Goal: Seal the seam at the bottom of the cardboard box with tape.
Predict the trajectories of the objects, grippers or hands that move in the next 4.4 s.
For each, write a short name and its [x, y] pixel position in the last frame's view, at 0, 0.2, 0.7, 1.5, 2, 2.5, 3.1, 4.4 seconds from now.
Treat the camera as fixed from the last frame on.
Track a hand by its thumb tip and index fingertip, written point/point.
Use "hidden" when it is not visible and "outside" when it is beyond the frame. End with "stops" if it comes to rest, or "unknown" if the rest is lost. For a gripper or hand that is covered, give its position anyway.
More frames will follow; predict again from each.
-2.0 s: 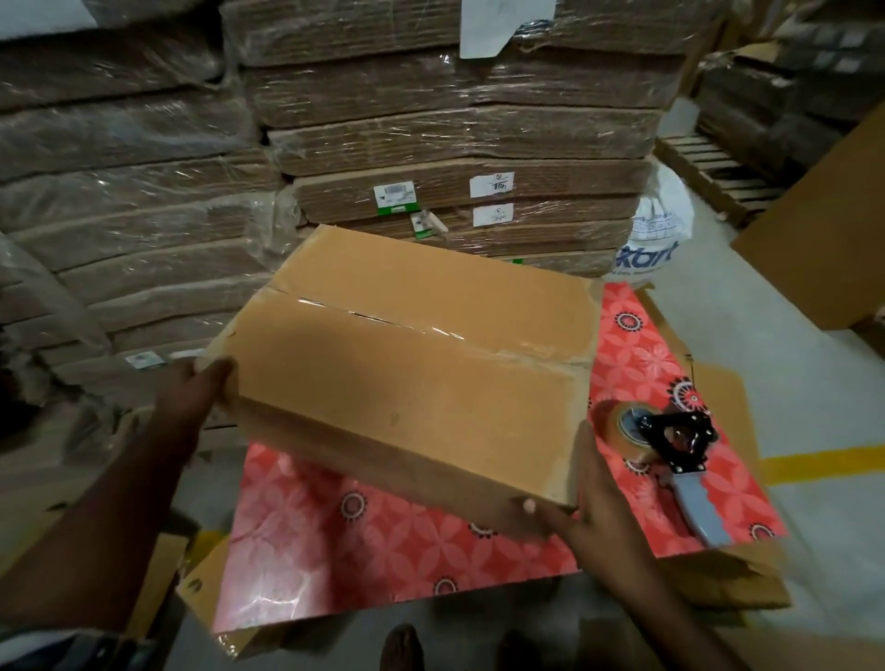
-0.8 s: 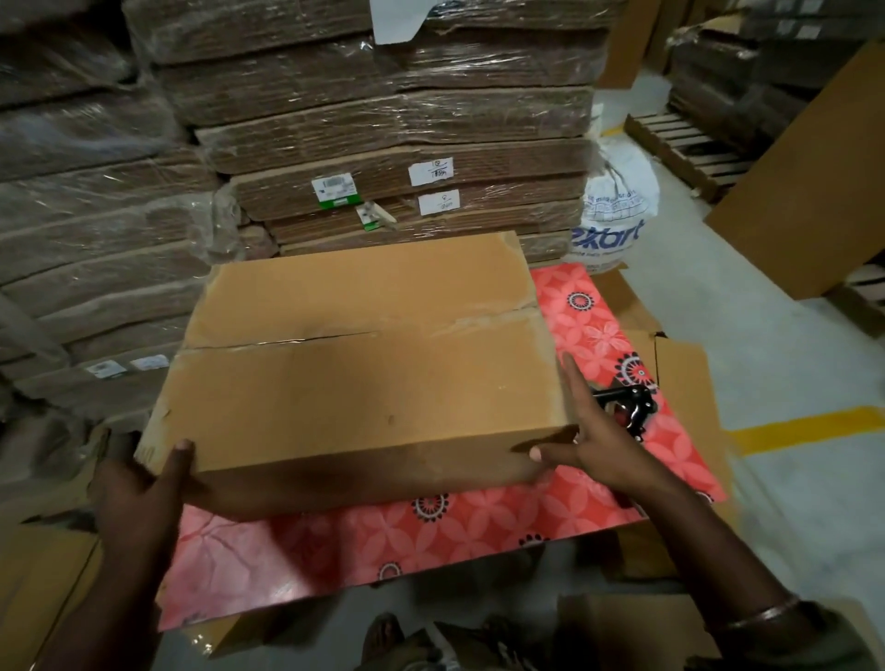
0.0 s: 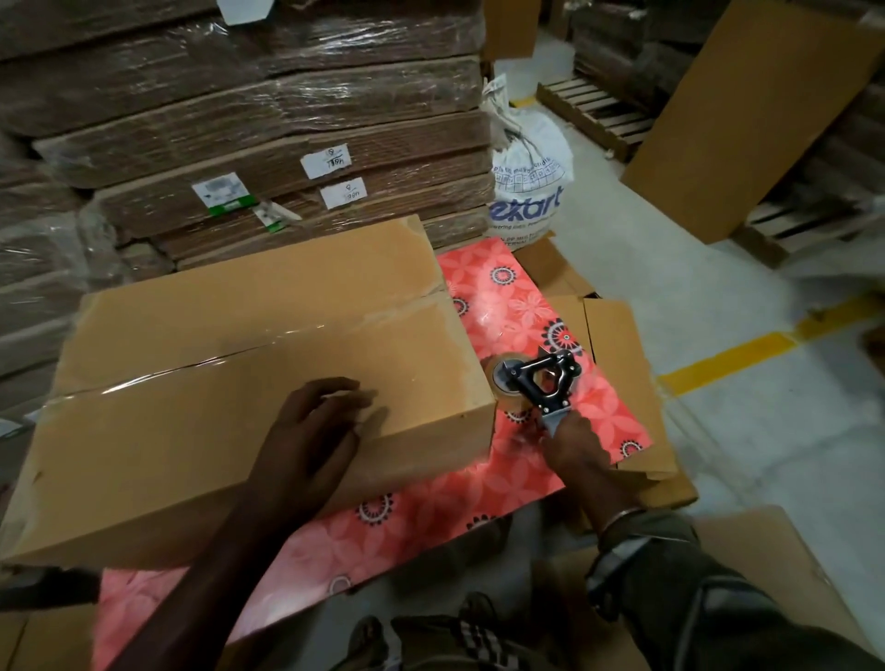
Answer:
tape dispenser with tape roll: [536, 385] [540, 383] [566, 308] [441, 127] [424, 146] [423, 173] [428, 180] [466, 263]
left hand: [355, 429]/[368, 401] [360, 425]/[372, 399] [362, 404]/[377, 384] [324, 263]/[331, 250] [356, 222]/[355, 207] [403, 232]/[408, 223] [408, 236]/[412, 225] [409, 239]/[408, 233]
right hand: [536, 432]/[569, 423] [532, 425]/[568, 425] [568, 350]/[587, 366] [435, 154]/[431, 162] [420, 175]/[415, 182] [422, 205]/[415, 210] [421, 213]/[416, 219] [453, 318]/[452, 323]

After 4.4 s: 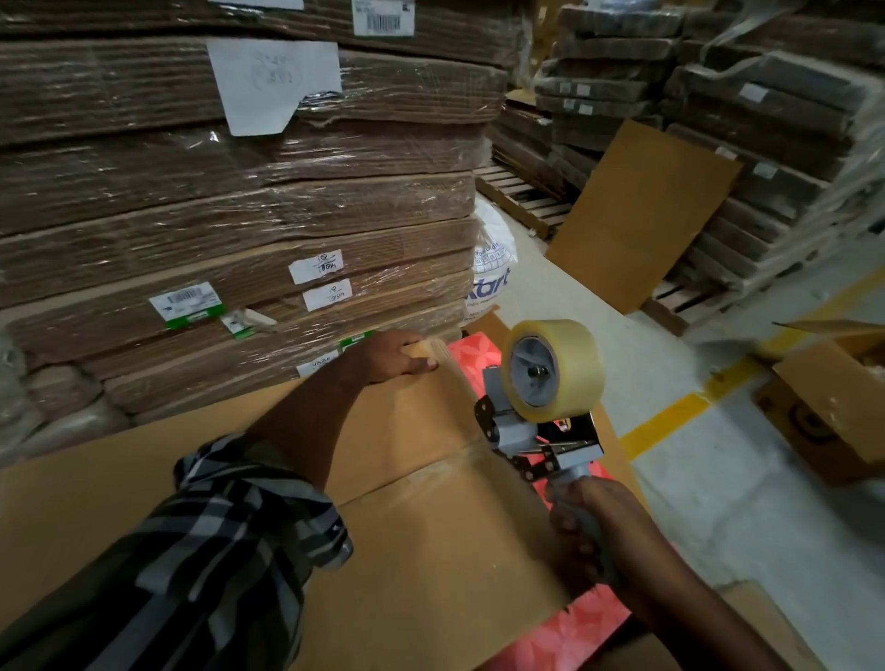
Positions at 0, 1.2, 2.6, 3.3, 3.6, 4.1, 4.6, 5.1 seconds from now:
tape dispenser with tape roll: [543, 419] [545, 426] [667, 656] outside outside outside outside outside
left hand: [436, 366]/[426, 354] [445, 379]/[457, 374] [561, 522]/[582, 491] [559, 536]/[566, 520] [559, 534]/[566, 524] [566, 544]/[574, 518] [591, 635]/[611, 577] [595, 595]/[609, 541]
right hand: [554, 496]/[549, 499] [558, 508]/[548, 503] outside outside outside outside outside outside

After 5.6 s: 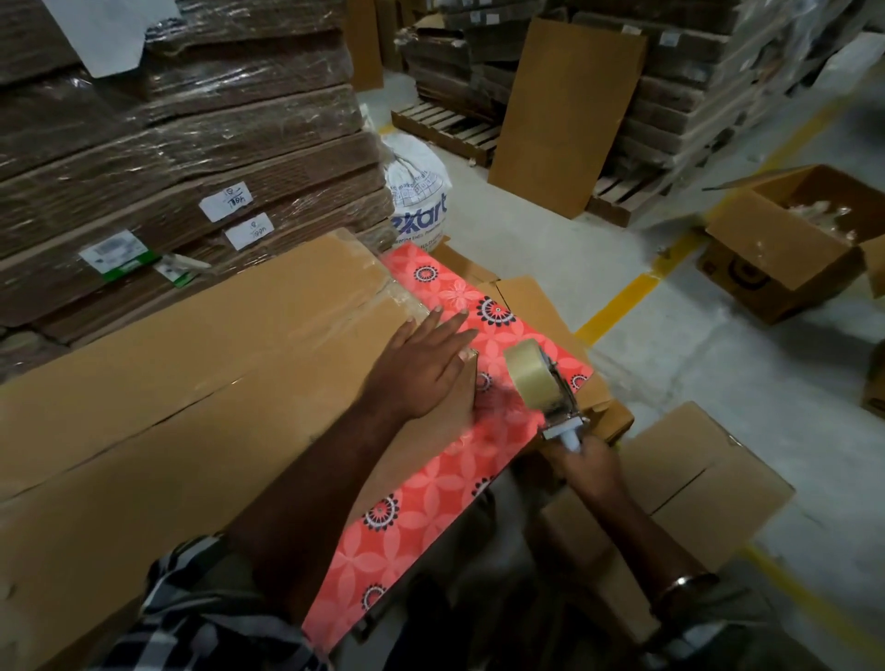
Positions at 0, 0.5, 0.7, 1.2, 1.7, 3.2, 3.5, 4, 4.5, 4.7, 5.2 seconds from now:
tape dispenser with tape roll: [546, 393] [524, 359] [521, 357] [518, 348] stops
left hand: [460, 354]/[473, 326] [460, 354]/[470, 331] [460, 355]/[470, 332] [456, 349]/[460, 307] [428, 348]/[434, 314] [321, 297]/[312, 272] [322, 299]/[313, 273] [322, 298]/[315, 276] [324, 299]/[315, 275] [334, 305]/[326, 277] [401, 381]/[391, 340]
right hand: [553, 446]/[560, 457] [529, 395]/[552, 390] [529, 399]/[550, 386] [537, 362]/[535, 353] [450, 365]/[450, 338] [340, 225]/[339, 237] [336, 239]/[337, 234] [381, 306]/[376, 288] [487, 378]/[462, 355] [475, 378]/[459, 378] [482, 355]/[476, 339]

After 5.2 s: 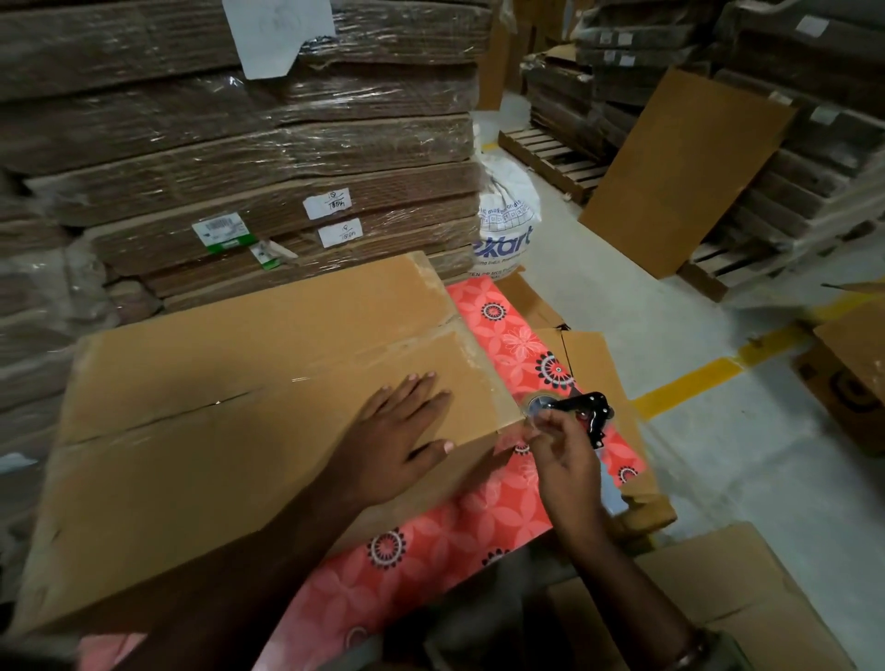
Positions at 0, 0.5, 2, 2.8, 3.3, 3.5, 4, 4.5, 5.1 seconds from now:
closed brown cardboard box: [277, 408] [277, 408] [277, 408] [277, 408] [296, 394] [296, 385] [284, 407] [294, 429] [297, 413]
left hand: [445, 441]/[445, 391] [450, 444]/[447, 391] [451, 443]/[446, 391] [259, 361]/[246, 332] [146, 328]/[129, 320] [133, 349]/[91, 352] [98, 487]/[56, 514] [153, 592]/[105, 652] [238, 630]/[236, 629]
right hand: [535, 433]/[533, 415] [499, 429]/[498, 406] [480, 488]/[518, 426] [421, 506]/[400, 500] [273, 499]/[307, 512] [315, 433]/[335, 450] [358, 426]/[363, 417] [329, 399]/[407, 361] [286, 455]/[335, 382]

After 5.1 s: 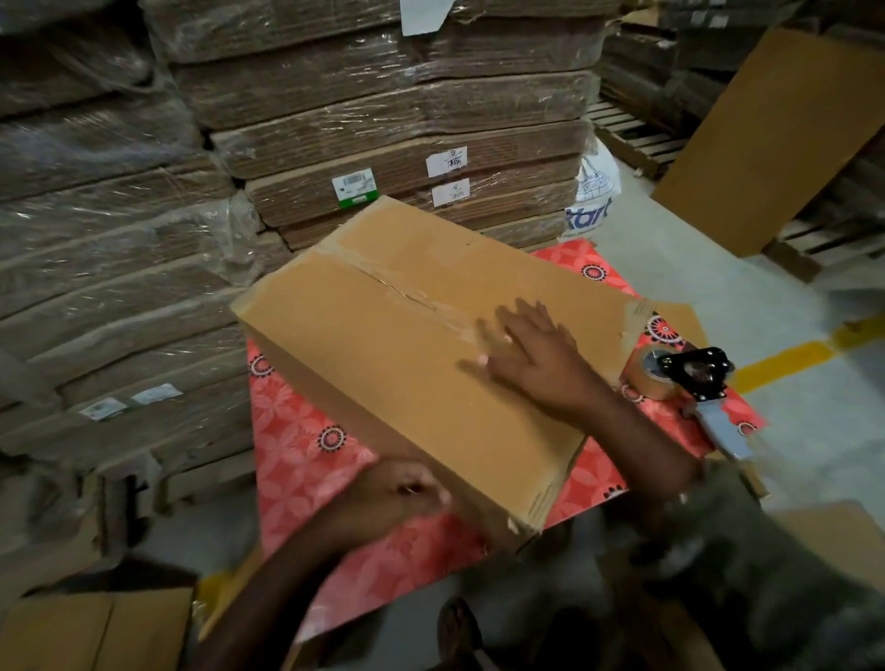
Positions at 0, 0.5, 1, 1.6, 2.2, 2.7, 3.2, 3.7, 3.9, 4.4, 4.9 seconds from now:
closed brown cardboard box: [442, 346] [447, 342] [436, 334] [442, 336] [419, 341] [419, 336] stops
tape dispenser with tape roll: [691, 378] [691, 378] [691, 378] [691, 378] [689, 380] [685, 377] [724, 264] [664, 149] [633, 128] [589, 120] [577, 154]
left hand: [452, 497]/[442, 501] [284, 309]/[270, 302] [289, 370]/[245, 375] [330, 428]/[283, 435] [608, 418]/[587, 384] [646, 412]/[624, 385] [631, 365]/[619, 362] [555, 245]/[550, 235] [549, 224]/[534, 198] [547, 222]/[542, 186] [553, 229]/[550, 203]
right hand: [482, 360]/[501, 308] [508, 523]/[506, 446] [618, 442]/[588, 383] [665, 388]/[627, 335] [745, 452]/[747, 442] [690, 401]/[709, 417] [748, 304]/[760, 323] [677, 175]/[671, 186] [644, 152]/[638, 163] [597, 147]/[590, 152] [584, 182]/[577, 182]

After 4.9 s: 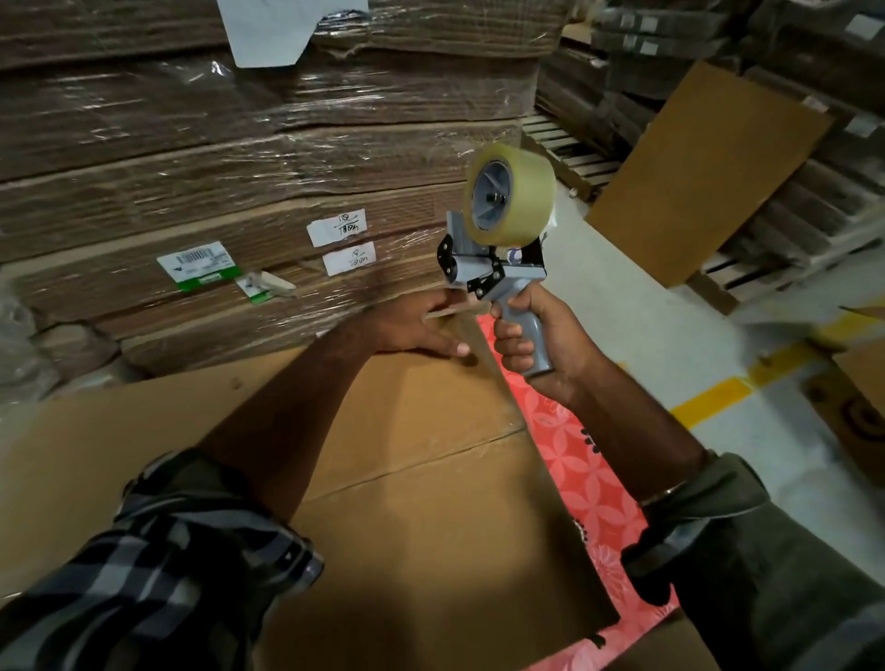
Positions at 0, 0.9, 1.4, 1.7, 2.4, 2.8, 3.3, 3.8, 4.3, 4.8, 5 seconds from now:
tape dispenser with tape roll: [501, 249] [500, 240] [500, 265] [506, 276] [505, 295] [533, 349] [585, 449] [582, 448] [595, 469] outside outside
left hand: [469, 357]/[467, 305] [475, 340]/[466, 294] [475, 360]/[470, 307] [476, 361]/[474, 319] [466, 364]/[468, 332] [468, 365]/[468, 328] [467, 362]/[468, 314] [513, 370]/[487, 364] [514, 372]/[497, 334] [513, 372]/[503, 330] [513, 373]/[511, 332]
right hand: [507, 309]/[498, 314] [504, 299]/[494, 304] [503, 325]/[494, 327] [506, 339]/[499, 341] [508, 365]/[499, 365] [536, 435]/[536, 439] [612, 585]/[607, 591] [594, 586]/[579, 574] [620, 624]/[596, 602] outside outside

